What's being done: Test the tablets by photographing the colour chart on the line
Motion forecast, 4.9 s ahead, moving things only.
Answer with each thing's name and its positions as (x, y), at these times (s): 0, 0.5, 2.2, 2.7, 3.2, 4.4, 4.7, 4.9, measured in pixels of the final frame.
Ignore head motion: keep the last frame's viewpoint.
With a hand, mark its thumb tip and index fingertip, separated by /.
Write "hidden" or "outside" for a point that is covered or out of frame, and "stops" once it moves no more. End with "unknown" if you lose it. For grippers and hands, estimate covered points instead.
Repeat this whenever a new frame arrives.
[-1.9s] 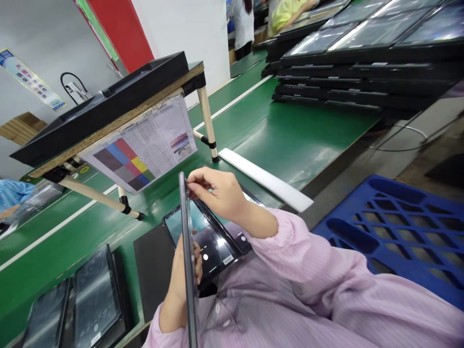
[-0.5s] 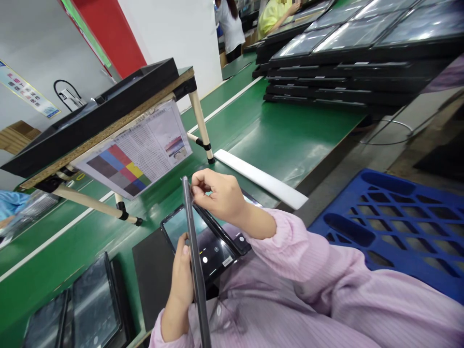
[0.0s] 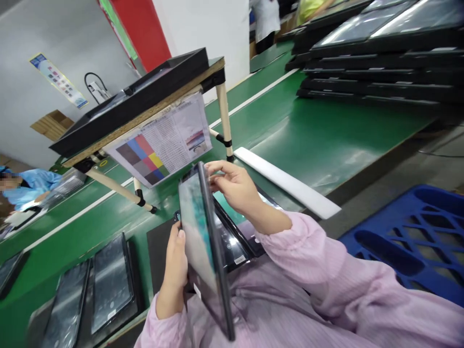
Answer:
black tablet: (206, 246) (180, 206) (164, 204) stops
right hand: (211, 181)/(210, 174) (203, 166)/(191, 155) (193, 163)/(192, 179) (191, 162)/(194, 181) unknown

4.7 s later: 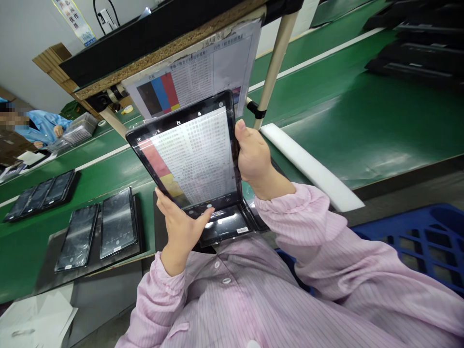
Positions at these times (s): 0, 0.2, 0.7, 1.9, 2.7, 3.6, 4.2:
black tablet: (189, 159) (189, 159) (184, 200) (165, 215) (161, 222) stops
black tablet: (223, 222) (223, 222) (223, 222) (223, 222) (210, 204) (197, 149) (190, 151)
left hand: (212, 207)/(155, 189) (209, 207)/(155, 189) (153, 215)/(149, 200) (147, 229)/(147, 223) (195, 241)/(213, 246) (172, 212)/(169, 194) (204, 202)/(158, 192)
right hand: (237, 113)/(231, 147) (238, 113)/(229, 145) (209, 175)/(197, 139) (266, 183)/(267, 166) (215, 155)/(213, 162) (252, 133)/(226, 125) (238, 130)/(212, 136)

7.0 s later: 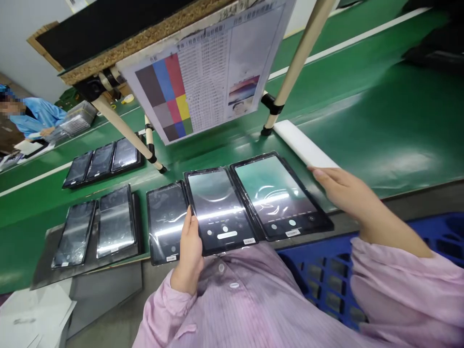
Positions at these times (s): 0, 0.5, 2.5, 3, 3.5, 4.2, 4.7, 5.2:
black tray of three tablets: (102, 162) (102, 162) (132, 151) (121, 160) (110, 168) (68, 216) (77, 246) (77, 246)
left hand: (193, 215)/(190, 206) (212, 192)/(221, 186) (122, 155)/(126, 156) unknown
right hand: (313, 173)/(303, 171) (312, 172)/(296, 172) (197, 157)/(193, 156) (173, 141)/(172, 146) (155, 182)/(159, 182) (117, 213)/(129, 196) (140, 250)/(137, 237) (306, 186)/(299, 180)

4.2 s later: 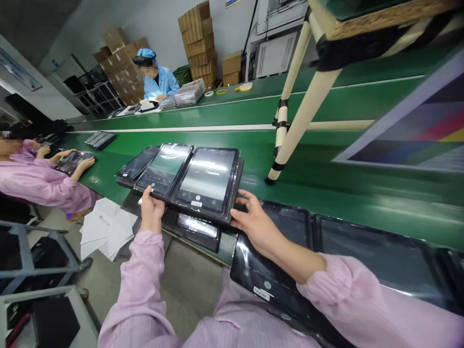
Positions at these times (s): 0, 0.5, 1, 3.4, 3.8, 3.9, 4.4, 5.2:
black tablet: (455, 276) (455, 276) (455, 276) hidden outside outside (415, 208) (453, 203)
black tray of three tablets: (178, 178) (173, 205) stops
left hand: (151, 185)/(154, 182) (134, 228)/(144, 238) outside (322, 308)/(326, 277) outside/(414, 281) outside/(376, 265) (440, 338)/(345, 253) outside/(400, 277)
right hand: (230, 207)/(236, 192) (275, 284)/(254, 254) outside unknown

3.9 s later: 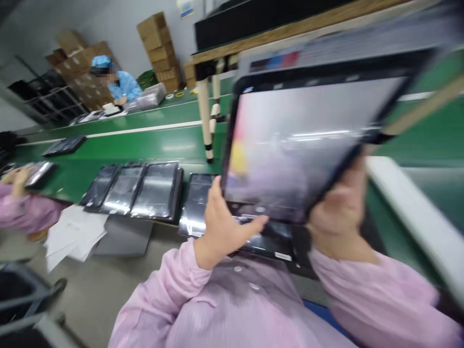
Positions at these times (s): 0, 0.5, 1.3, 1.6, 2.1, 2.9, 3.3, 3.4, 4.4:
black tablet: (308, 140) (256, 154) (263, 148) (263, 150) (268, 185) (355, 238) (344, 228) stops
left hand: (264, 218)/(216, 177) (254, 210)/(214, 180) (268, 210)/(229, 182) (273, 212)/(229, 182) (230, 186)/(230, 170) (331, 228)/(306, 208) (255, 222)/(260, 214) (250, 219)/(253, 210) (211, 217)/(212, 208)
right hand: (337, 192)/(357, 146) (346, 170)/(296, 161) (365, 172)/(300, 165) (373, 175)/(303, 166) (413, 200)/(356, 149) (463, 208)/(399, 192) (355, 235)/(332, 223) (351, 237)/(330, 225) (286, 227)/(276, 217)

